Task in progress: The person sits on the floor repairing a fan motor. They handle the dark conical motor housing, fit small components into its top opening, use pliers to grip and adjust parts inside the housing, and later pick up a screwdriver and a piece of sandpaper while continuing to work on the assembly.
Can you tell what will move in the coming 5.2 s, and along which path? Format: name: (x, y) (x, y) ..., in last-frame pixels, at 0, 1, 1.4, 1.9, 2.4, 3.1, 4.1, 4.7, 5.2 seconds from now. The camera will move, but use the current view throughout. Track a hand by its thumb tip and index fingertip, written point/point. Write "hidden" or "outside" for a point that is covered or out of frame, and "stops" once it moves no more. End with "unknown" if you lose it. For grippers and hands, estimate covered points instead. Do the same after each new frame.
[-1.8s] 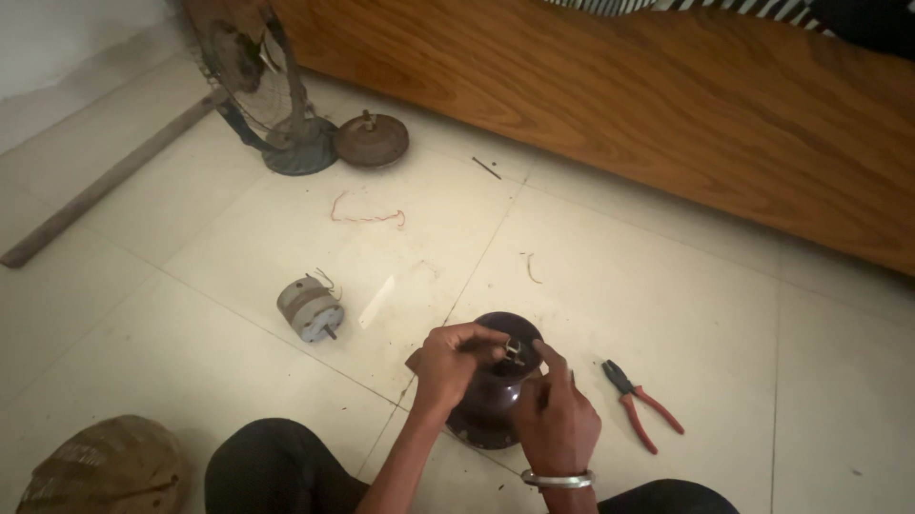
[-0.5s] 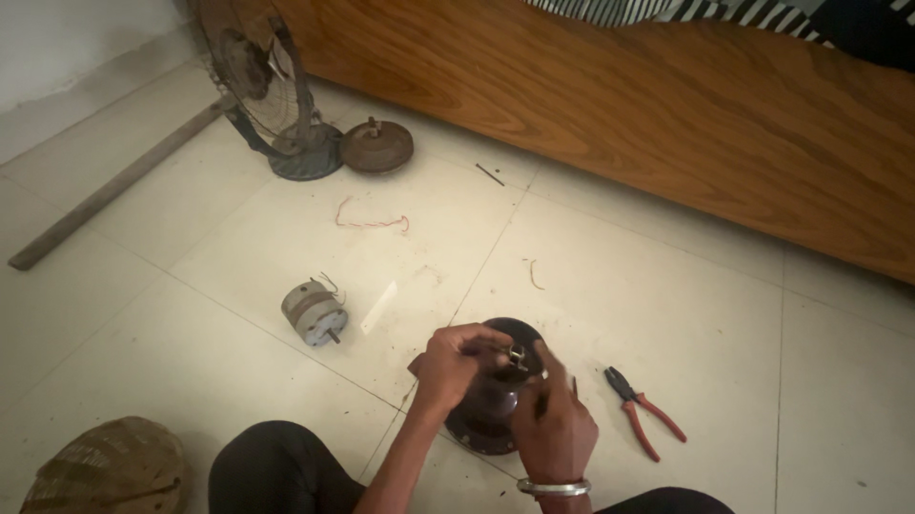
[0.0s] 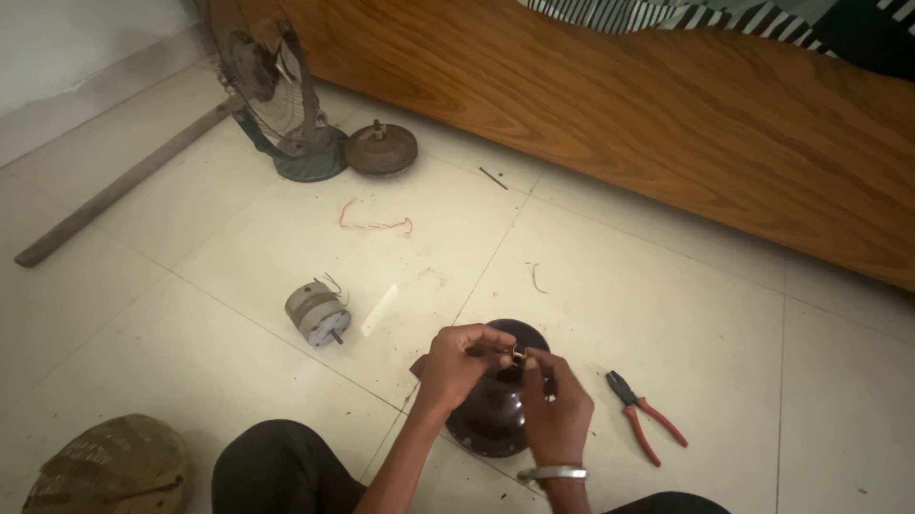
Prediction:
left hand: (503, 360)/(511, 341) (500, 363)/(510, 346) (502, 362)/(508, 341) (508, 367)/(510, 350) (510, 366)/(515, 350) (515, 359)/(519, 343) (516, 351)/(521, 338) (517, 347)/(520, 320) (488, 341)/(484, 315)
right hand: (531, 362)/(532, 352) (531, 364)/(531, 361) (535, 360)/(538, 366) (530, 373)/(532, 363) (534, 365)/(538, 364) (546, 347)/(545, 365) (540, 357)/(540, 355) (542, 346)/(539, 371) (791, 369)/(790, 350)

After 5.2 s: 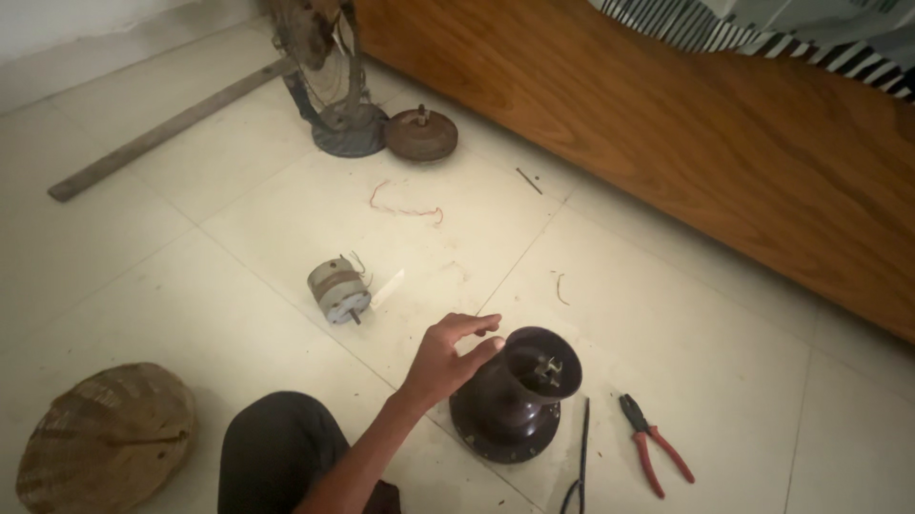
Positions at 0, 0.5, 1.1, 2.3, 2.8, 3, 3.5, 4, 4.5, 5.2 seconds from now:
reddish-brown sandpaper piece: (430, 360) (430, 360) (430, 360) (423, 348) (445, 344) (452, 348) (506, 432) (550, 427) (568, 429) (606, 436)
left hand: (501, 345)/(499, 318) (539, 349)/(528, 348) (525, 333)/(524, 327) (424, 349)/(421, 342) (437, 337)/(444, 343) (442, 341)/(449, 348) (487, 430)/(491, 431) (527, 370)/(516, 343) (527, 345)/(532, 337) (502, 376)/(507, 306)
right hand: (808, 422)/(810, 403) (878, 451)/(884, 431) (831, 453)/(847, 436) (562, 442)/(578, 435) (570, 427)/(586, 429) (575, 427)/(587, 428) (513, 434)/(512, 421) (544, 430)/(541, 426) (566, 427)/(565, 420) (575, 431)/(581, 432)

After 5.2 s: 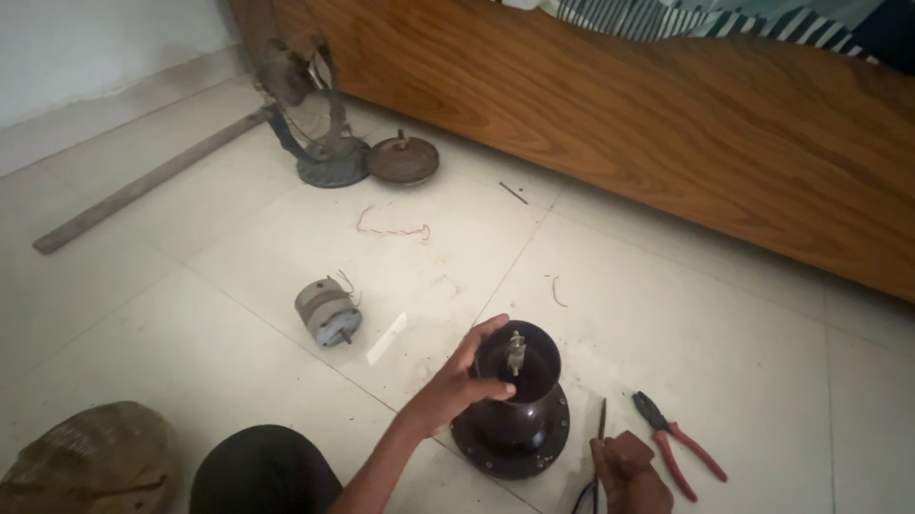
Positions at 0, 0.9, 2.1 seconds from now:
dark conical motor housing: (512, 400) (518, 399) (528, 409)
left hand: (508, 390)/(506, 318) (499, 380)/(515, 322) (550, 339)/(535, 339)
right hand: (596, 451)/(603, 452) (565, 475)/(616, 454) (585, 459)/(576, 458)

